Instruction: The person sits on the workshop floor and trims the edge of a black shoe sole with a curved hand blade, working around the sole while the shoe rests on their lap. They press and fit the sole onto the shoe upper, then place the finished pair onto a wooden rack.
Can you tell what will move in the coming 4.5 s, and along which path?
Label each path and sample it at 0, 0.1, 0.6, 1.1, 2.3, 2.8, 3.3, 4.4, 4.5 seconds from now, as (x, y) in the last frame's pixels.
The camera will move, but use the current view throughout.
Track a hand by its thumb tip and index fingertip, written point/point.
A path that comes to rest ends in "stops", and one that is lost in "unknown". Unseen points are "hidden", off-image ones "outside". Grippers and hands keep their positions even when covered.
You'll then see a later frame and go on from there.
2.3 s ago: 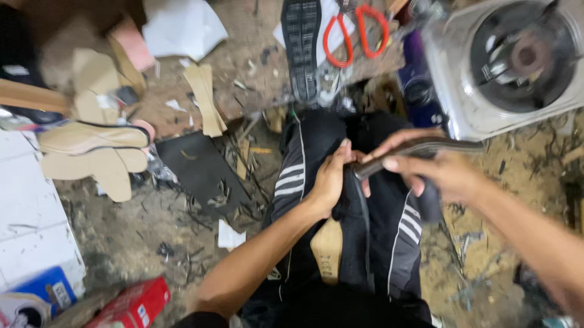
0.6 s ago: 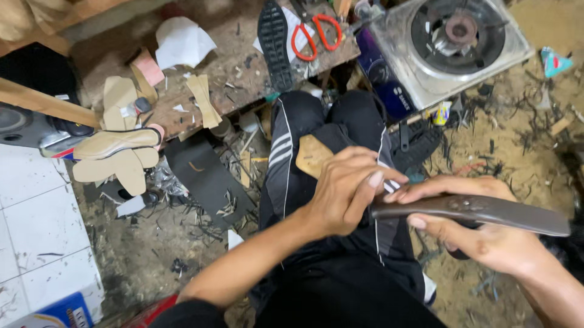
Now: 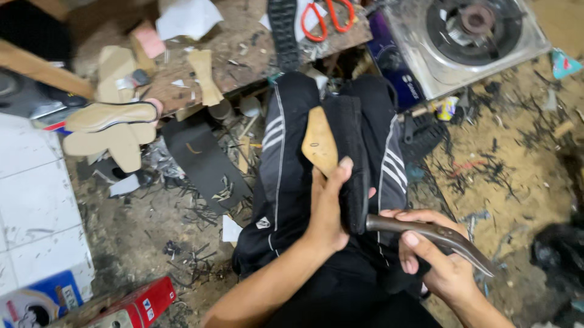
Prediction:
black shoe on a wooden last: (341, 159) (343, 160) (339, 157) (339, 157) (340, 161) (342, 162) (340, 161) (338, 182) (338, 182)
curved metal cobbler's hammer with black handle: (431, 237) (429, 239) (425, 235) (426, 229) (420, 209) (419, 186) (410, 163) (413, 178) (411, 177)
left hand: (343, 165)/(339, 155) (341, 162)/(343, 159) (345, 170)/(338, 162) (349, 172)/(337, 160) (351, 190)/(327, 168) (352, 194)/(328, 171) (352, 191)/(332, 167) (341, 133)/(343, 127) (341, 134)/(343, 128)
right hand: (411, 236)/(401, 219) (410, 235)/(400, 220) (403, 225)/(395, 213) (400, 223)/(393, 211) (393, 200)/(390, 195) (387, 183)/(388, 175) (381, 158)/(384, 153) (406, 174)/(395, 165) (403, 173)/(392, 163)

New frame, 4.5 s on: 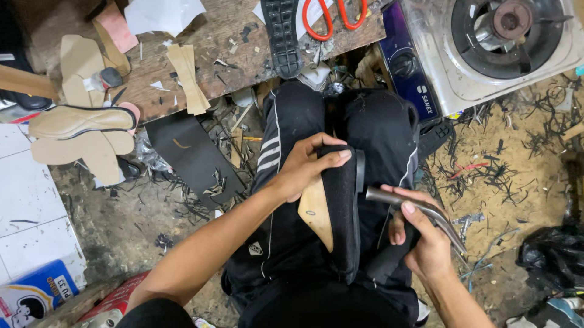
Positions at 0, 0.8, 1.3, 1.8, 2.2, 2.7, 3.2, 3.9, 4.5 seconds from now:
black shoe on a wooden last: (336, 210) (334, 204) (338, 208) (337, 212) (340, 210) (336, 202) (337, 201) (334, 202) (366, 177)
curved metal cobbler's hammer with black handle: (415, 211) (415, 195) (414, 219) (422, 211) (417, 204) (415, 195) (417, 187) (421, 151) (437, 212)
left hand: (341, 157)/(345, 147) (344, 151)/(345, 142) (348, 155)/(349, 145) (346, 158)/(349, 148) (351, 160)/(353, 148) (349, 160)/(352, 149) (350, 159)/(351, 150) (343, 151)/(348, 143) (369, 162)/(374, 152)
right hand: (408, 207)/(396, 192) (390, 188)/(385, 179) (381, 208)/(381, 196) (401, 204)/(392, 192) (399, 196)/(394, 185) (400, 189)/(388, 180) (403, 181)/(386, 176) (395, 155)/(385, 149) (438, 205)/(424, 184)

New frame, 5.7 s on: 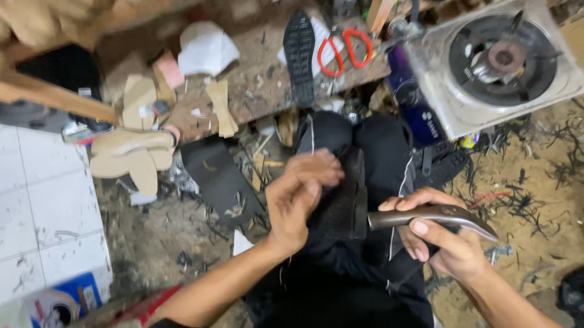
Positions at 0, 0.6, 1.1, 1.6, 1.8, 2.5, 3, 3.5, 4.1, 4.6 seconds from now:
black shoe on a wooden last: (339, 200) (354, 207) (357, 203) (360, 206) (361, 206) (361, 208) (363, 210) (358, 216) (359, 221) (360, 224)
curved metal cobbler's hammer with black handle: (431, 220) (435, 270) (434, 266) (438, 266) (434, 259) (433, 219) (420, 210) (425, 204) (419, 194) (420, 182)
left hand: (317, 186)/(331, 181) (353, 221)/(356, 215) (355, 228)/(351, 218) (359, 236)/(352, 225) (361, 237)/(352, 226) (365, 241)/(356, 229) (364, 243)/(356, 230) (357, 246)/(352, 227) (351, 254)/(348, 235) (358, 257)/(352, 244)
right hand: (417, 225)/(404, 209) (427, 263)/(413, 253) (413, 260)/(406, 251) (411, 260)/(408, 250) (410, 248)/(407, 239) (401, 225)/(396, 220) (401, 200)/(399, 196) (405, 196)/(396, 190) (397, 187)/(396, 183) (392, 175)/(393, 170)

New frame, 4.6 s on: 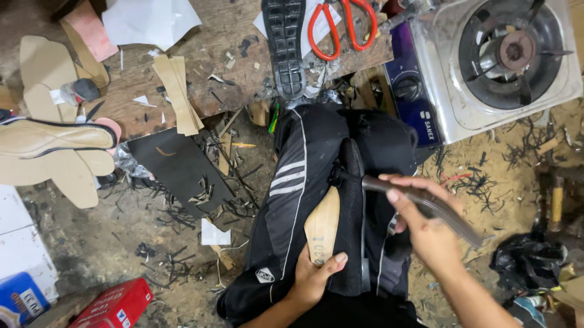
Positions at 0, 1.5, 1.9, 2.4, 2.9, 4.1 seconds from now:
black shoe on a wooden last: (341, 221) (378, 194) (374, 185) (379, 166) (362, 150) (363, 151)
curved metal cobbler's hammer with black handle: (422, 202) (435, 226) (432, 225) (428, 222) (463, 215) (468, 206)
left hand: (339, 258)/(332, 241) (350, 212)/(354, 179) (343, 201)/(346, 175) (328, 190)/(318, 149) (313, 134)/(294, 107) (326, 139)/(305, 116)
right hand: (391, 191)/(391, 183) (396, 234)/(411, 221) (395, 233)/(408, 221) (395, 231)/(406, 218) (435, 202)/(449, 197) (419, 189)/(414, 173)

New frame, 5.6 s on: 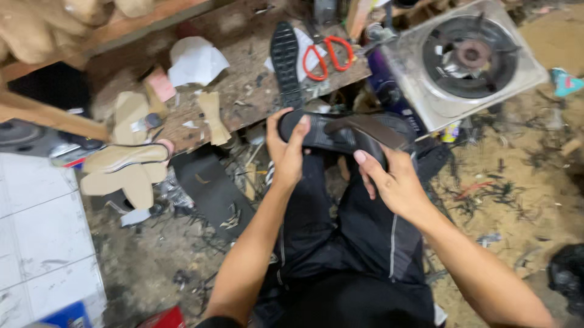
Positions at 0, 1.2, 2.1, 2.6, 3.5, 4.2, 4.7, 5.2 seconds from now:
black shoe on a wooden last: (339, 132) (347, 136) (342, 138) (353, 135) (355, 140) (359, 157) (348, 154) (340, 161)
curved metal cobbler's hammer with black handle: (367, 135) (438, 166) (455, 166) (531, 253) (427, 206) (381, 284) stops
left hand: (305, 122)/(291, 111) (299, 125)/(286, 115) (301, 126)/(289, 114) (280, 118)/(296, 114) (277, 119)/(298, 118) (275, 127)/(317, 124) (358, 204)/(323, 113) (356, 179)/(350, 128)
right hand: (356, 156)/(358, 160) (408, 186)/(404, 182) (435, 178)/(426, 187) (505, 270)/(456, 200) (349, 181)/(354, 167) (417, 214)/(435, 203) (357, 195)/(378, 147) (346, 206)/(365, 149)

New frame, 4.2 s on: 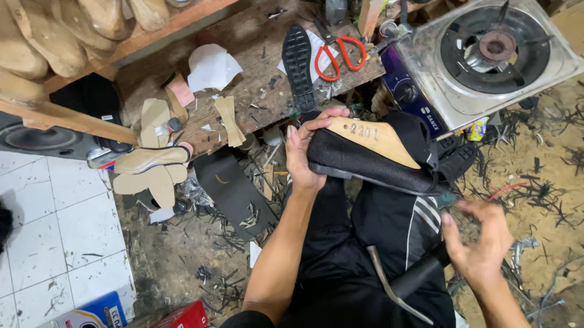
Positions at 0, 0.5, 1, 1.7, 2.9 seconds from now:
black shoe on a wooden last: (374, 157) (361, 154) (351, 162) (409, 142) (363, 190)
left hand: (289, 129)/(331, 125) (368, 206)/(332, 113) (369, 180)/(359, 128) (323, 154)/(324, 138) (330, 128)/(338, 115)
right hand: (439, 216)/(458, 205) (373, 196)/(394, 146) (358, 208)/(377, 149) (489, 168)/(472, 133) (372, 228)/(383, 197)

